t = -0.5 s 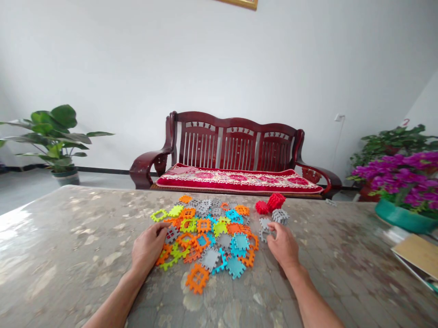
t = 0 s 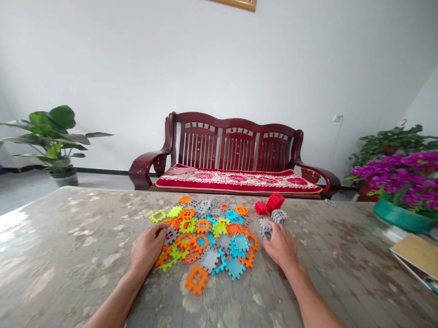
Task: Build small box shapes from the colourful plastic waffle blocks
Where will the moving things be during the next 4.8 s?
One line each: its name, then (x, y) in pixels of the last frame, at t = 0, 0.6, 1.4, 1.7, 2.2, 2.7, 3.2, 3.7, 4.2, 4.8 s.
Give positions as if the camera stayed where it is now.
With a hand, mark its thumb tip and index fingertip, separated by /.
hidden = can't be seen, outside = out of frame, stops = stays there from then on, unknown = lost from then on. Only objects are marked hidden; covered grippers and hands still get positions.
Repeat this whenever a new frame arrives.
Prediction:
grey waffle block with window holes: (266, 232) (269, 231) (281, 212) stops
grey waffle block with window holes: (203, 208) (203, 208) (203, 208) (203, 208) (203, 208) (203, 208) (203, 208) (201, 208) (256, 220) (265, 225)
right hand: (270, 238)/(269, 223) (269, 235)/(274, 224) (281, 213)/(288, 202) (281, 214)/(287, 204) (281, 212)/(284, 204) (240, 218)/(235, 212) (208, 213)/(207, 206) (203, 212)/(203, 202) (259, 225)/(256, 211) (274, 238)/(260, 221)

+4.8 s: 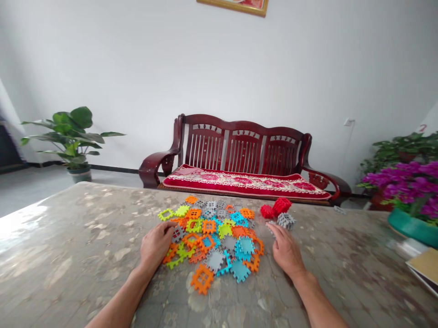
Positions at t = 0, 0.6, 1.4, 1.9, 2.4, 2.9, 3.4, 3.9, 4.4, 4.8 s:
grey waffle block with window holes: (271, 229) (270, 236) (266, 238) (266, 238) (266, 239) (267, 238) (269, 237) (289, 217) stops
right hand: (280, 243)/(266, 224) (279, 244)/(273, 230) (276, 248)/(266, 231) (271, 244)/(268, 229) (269, 244)/(268, 229) (269, 242)/(268, 229) (270, 241)/(271, 227) (289, 217)/(299, 211) (286, 216)/(296, 209) (286, 216)/(295, 210)

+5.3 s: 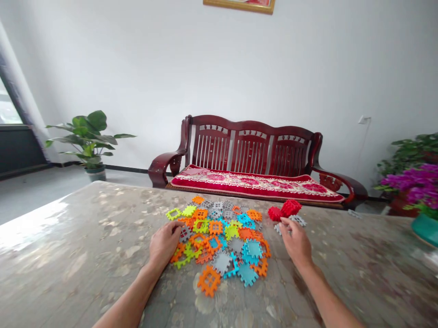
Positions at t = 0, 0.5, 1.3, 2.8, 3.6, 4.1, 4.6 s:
grey waffle block with window holes: (185, 233) (185, 233) (185, 233) (182, 233) (179, 226) (209, 225) (244, 235)
left hand: (179, 227)/(183, 227) (179, 228)/(183, 226) (181, 232)/(185, 225) (185, 238)/(181, 229) (182, 228)/(178, 229) (210, 226)/(209, 220) (246, 226)/(243, 221)
right hand: (281, 224)/(280, 220) (269, 233)/(264, 231) (268, 236)/(263, 234) (268, 236)/(263, 233) (268, 236)/(263, 234) (269, 234)/(264, 231) (250, 243)/(256, 222)

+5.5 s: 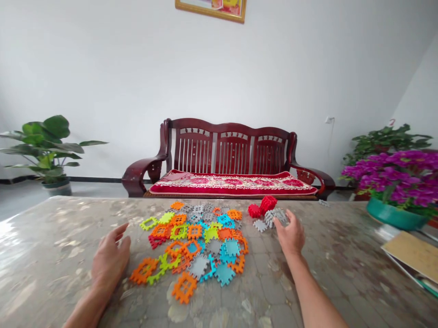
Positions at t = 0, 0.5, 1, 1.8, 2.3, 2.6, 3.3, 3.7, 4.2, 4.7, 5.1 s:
grey waffle block with window holes: (280, 217) (274, 217) (281, 228) (281, 217) (274, 214) (274, 215) (269, 215) stops
grey waffle block with window holes: (194, 217) (194, 217) (194, 217) (194, 217) (194, 217) (194, 217) (194, 217) (194, 217) (193, 215) (209, 213) (251, 232)
left hand: (127, 234)/(125, 226) (134, 238)/(135, 232) (136, 238)/(137, 233) (137, 237)/(138, 234) (138, 238)/(139, 235) (138, 238)/(139, 235) (140, 238)/(143, 232) (146, 239)/(149, 228) (146, 240)/(152, 235) stops
right hand: (278, 217)/(287, 211) (272, 219)/(279, 211) (277, 230)/(286, 221) (278, 221)/(287, 212) (272, 214)/(280, 207) (271, 216)/(280, 209) (259, 214)/(260, 208) (207, 218)/(203, 214) (194, 221)/(193, 211) (213, 213)/(209, 211) (258, 232)/(252, 228)

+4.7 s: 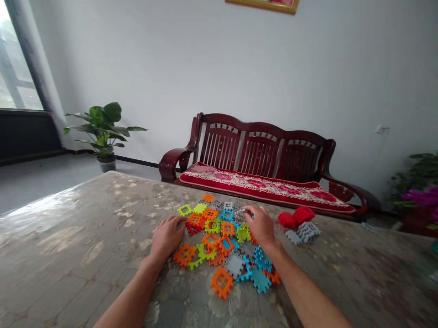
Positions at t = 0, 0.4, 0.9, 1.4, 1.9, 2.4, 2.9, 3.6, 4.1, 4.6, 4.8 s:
grey waffle block with window holes: (244, 212) (285, 241) (285, 246) (288, 247) (293, 235) (313, 226) stops
right hand: (247, 213)/(243, 210) (294, 244)/(285, 237) (289, 250)/(288, 235) (288, 250)/(290, 236) (294, 241)/(300, 228) (314, 227)/(324, 218) (311, 229)/(321, 219) (292, 230)/(290, 220) (239, 217)/(235, 208) (230, 212)/(226, 199) (229, 212)/(225, 199)

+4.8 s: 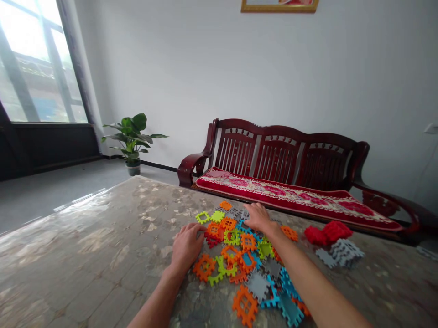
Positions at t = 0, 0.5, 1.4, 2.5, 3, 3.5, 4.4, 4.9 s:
grey waffle block with window holes: (244, 214) (263, 213) (315, 268) (351, 244) (350, 248) stops
left hand: (202, 235)/(205, 232) (202, 234)/(206, 232) (201, 233)/(204, 230) (201, 232)/(203, 231) (201, 232)/(203, 230) (200, 233)/(205, 233) (202, 233)/(202, 219) (209, 232)/(208, 219)
right hand: (247, 222)/(243, 207) (260, 211)/(258, 210) (320, 281)/(313, 261) (354, 249)/(362, 242) (355, 251)/(363, 244) (324, 249)/(316, 242) (224, 209)/(223, 205) (233, 218)/(228, 217)

